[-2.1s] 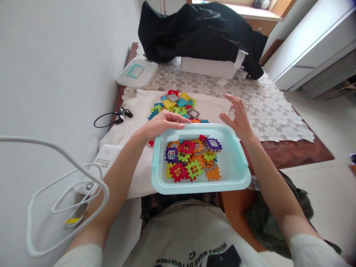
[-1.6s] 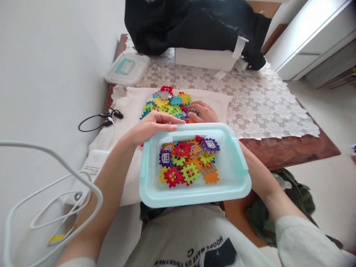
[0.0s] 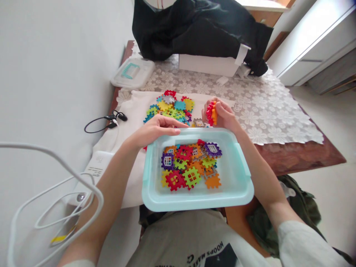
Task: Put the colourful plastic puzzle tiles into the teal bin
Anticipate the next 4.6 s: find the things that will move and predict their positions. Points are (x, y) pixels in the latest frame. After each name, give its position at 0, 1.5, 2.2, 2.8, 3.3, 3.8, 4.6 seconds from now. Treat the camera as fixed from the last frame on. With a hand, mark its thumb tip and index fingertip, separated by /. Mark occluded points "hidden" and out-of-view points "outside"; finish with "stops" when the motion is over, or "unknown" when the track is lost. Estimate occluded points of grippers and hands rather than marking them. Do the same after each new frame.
teal plastic bin: (197, 169) (188, 166) (189, 166) (189, 166) (191, 167) (190, 171) (189, 167)
bunch of red and orange tiles: (211, 113) (192, 146) stops
bunch of blue, yellow and grey tiles: hidden (204, 121) (203, 121) (203, 122) (198, 107) (190, 102) (188, 104)
left hand: (184, 134)/(187, 129) (178, 131)/(182, 126) stops
right hand: (214, 104)/(207, 109) (203, 127)/(202, 121) (204, 126)/(198, 122) (199, 127)/(196, 124) (194, 107)/(189, 104) (188, 101)/(186, 100) (186, 108)/(185, 102)

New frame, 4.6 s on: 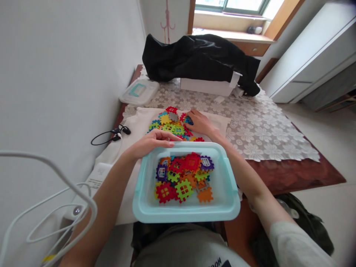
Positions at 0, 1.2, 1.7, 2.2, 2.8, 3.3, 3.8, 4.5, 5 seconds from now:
bunch of blue, yellow and grey tiles: (189, 120) (191, 120) (202, 117) (175, 193) stops
bunch of green, grey and red tiles: hidden hidden hidden hidden (175, 119) (179, 126) (190, 132) (199, 129) (194, 131)
right hand: (187, 123)/(186, 118) (186, 122)/(187, 118) (187, 116)/(188, 119) (177, 128)/(168, 127) (173, 131)/(170, 116) (174, 130)/(171, 123) (189, 137)/(184, 129) (193, 134)/(201, 128) (190, 136)/(190, 131)

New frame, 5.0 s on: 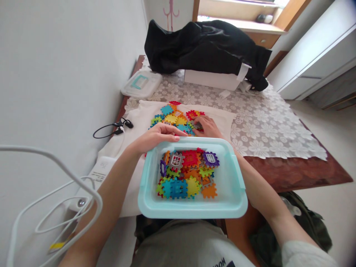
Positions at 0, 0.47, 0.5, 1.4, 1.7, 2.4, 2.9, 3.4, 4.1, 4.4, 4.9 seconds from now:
bunch of green, grey and red tiles: (198, 125) (202, 123) (202, 123) (210, 122) (211, 120) (207, 123) (215, 121) (212, 127) (207, 128) stops
right hand: (193, 130)/(193, 126) (199, 128)/(201, 121) (199, 127)/(201, 121) (209, 125)/(207, 119) (210, 123)/(211, 116) (202, 126)/(201, 121) (211, 126)/(206, 117) (208, 130)/(204, 128) (202, 131)/(199, 127) stops

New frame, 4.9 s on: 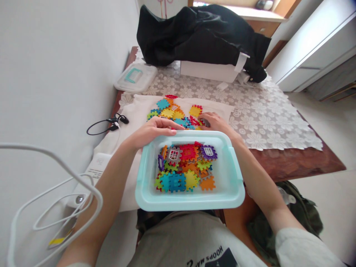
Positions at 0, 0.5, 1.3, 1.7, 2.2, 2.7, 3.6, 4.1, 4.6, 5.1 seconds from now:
bunch of green, grey and red tiles: (204, 122) (202, 124) (195, 124) (195, 124) (198, 124) (206, 116) (178, 152) stops
bunch of red and yellow tiles: (195, 113) (195, 113) (195, 113) (195, 113) (195, 113) (195, 113) (195, 113) (200, 114) (205, 114) (214, 124)
right hand: (200, 127)/(196, 121) (196, 128)/(194, 121) (189, 130)/(185, 121) (188, 132)/(186, 122) (192, 127)/(187, 114) (198, 114)/(198, 116) (199, 116)/(195, 104) (198, 116)/(200, 114) (202, 117)/(204, 111) (210, 131)/(212, 125)

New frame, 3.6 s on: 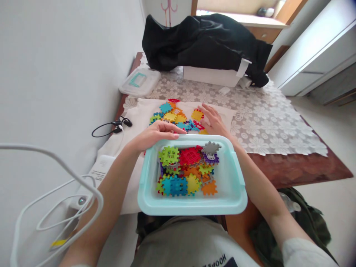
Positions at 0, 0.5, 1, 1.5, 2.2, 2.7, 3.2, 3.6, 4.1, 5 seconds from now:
bunch of red and yellow tiles: (197, 116) (203, 118) (207, 118) (217, 128) (216, 131) (210, 126) (210, 129) (207, 129) (205, 127) (204, 125)
right hand: (202, 120)/(198, 108) (200, 120)/(202, 117) (204, 120)/(207, 115) (212, 134)/(214, 129) (214, 138)/(214, 135) (207, 131)/(204, 126) (210, 135)/(205, 126) (206, 135)/(203, 129) (202, 133)/(202, 127) (201, 131)/(200, 122)

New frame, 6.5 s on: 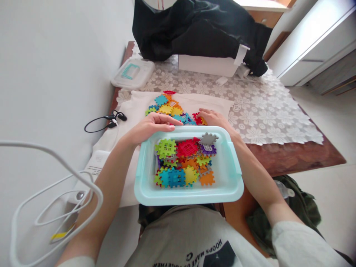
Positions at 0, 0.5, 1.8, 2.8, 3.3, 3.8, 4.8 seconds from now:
teal plastic bin: (189, 166) (188, 166) (189, 165) (192, 171) (188, 174) (183, 175) (183, 175)
bunch of red and yellow tiles: (199, 119) (198, 120) (206, 123) (216, 126) (168, 171) stops
bunch of multicoloured tiles: (175, 116) (175, 116) (175, 116) (175, 116) (175, 116) (171, 123) (171, 122)
left hand: (178, 130)/(182, 126) (178, 130)/(183, 126) (178, 130)/(182, 126) (177, 136)/(182, 134) (170, 140)/(178, 138) (163, 120)/(165, 126) (168, 122)/(165, 117)
right hand: (197, 126)/(196, 118) (197, 123)/(191, 117) (205, 131)/(200, 127) (207, 135)/(198, 123) (179, 118)/(175, 112) (179, 127)/(177, 119) (177, 127)/(172, 117)

